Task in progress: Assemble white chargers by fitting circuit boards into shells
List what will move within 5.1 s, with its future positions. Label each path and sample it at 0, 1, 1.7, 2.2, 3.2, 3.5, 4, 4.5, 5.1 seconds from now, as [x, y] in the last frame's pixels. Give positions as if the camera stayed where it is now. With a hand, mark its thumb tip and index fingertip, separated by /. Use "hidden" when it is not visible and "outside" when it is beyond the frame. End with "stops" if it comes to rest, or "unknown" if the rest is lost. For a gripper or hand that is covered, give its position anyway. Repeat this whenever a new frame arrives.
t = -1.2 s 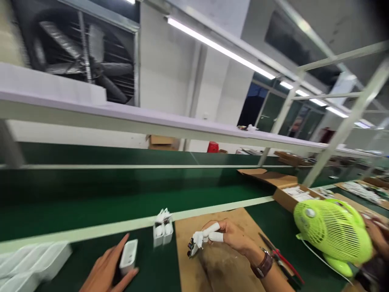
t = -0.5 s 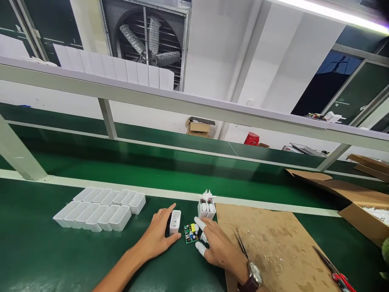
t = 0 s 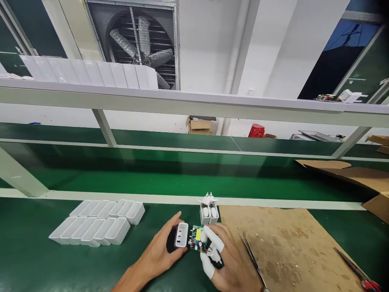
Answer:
white charger shell: [181, 235] [185, 240] [188, 242] [191, 244] [192, 243] [193, 242] [193, 244] [193, 243] [191, 253]
circuit board with white plug cap: [198, 239] [196, 240] [196, 242] [189, 249] [189, 237] [188, 237] [190, 236] [189, 236] hidden
left hand: [180, 244]/[179, 212] [184, 246]/[185, 218] [187, 249]/[188, 220] [187, 257]/[188, 220] [189, 249]/[191, 230] [186, 242]/[188, 232] [190, 252]/[183, 218] [188, 248]/[189, 228] [200, 274]/[183, 228]
right hand: [211, 252]/[204, 229] [207, 257]/[201, 229] [207, 258]/[197, 234] [205, 254]/[199, 233] [204, 251]/[192, 240] [201, 252]/[191, 240] [208, 256]/[193, 242] [208, 258]/[191, 242] [201, 245]/[193, 248]

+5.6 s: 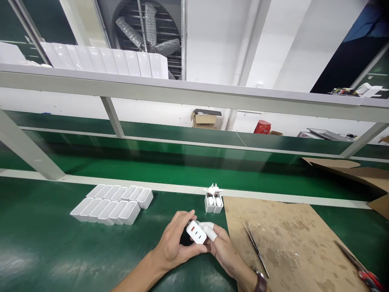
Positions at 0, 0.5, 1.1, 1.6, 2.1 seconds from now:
white charger shell: [196, 232] [198, 228] [192, 217] [202, 200] [203, 200]
circuit board with white plug cap: hidden [198, 217] [189, 210] [202, 194] [204, 192]
left hand: [204, 250]/[194, 212] [203, 251]/[184, 200] [193, 221]/[182, 194] [213, 207]/[198, 180] [207, 213]/[195, 179]
right hand: [204, 224]/[197, 227] [208, 235]/[199, 225] [222, 216]/[220, 204] [217, 211]/[220, 197] [223, 214]/[226, 198]

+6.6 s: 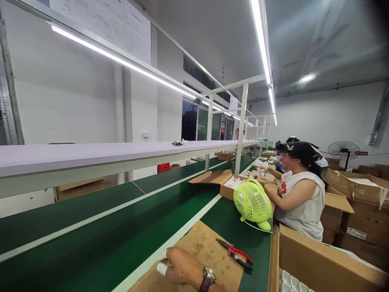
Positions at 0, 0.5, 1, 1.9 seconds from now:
right hand: [156, 274]/[159, 268] [162, 280]/[157, 279] [164, 281]/[160, 279] outside

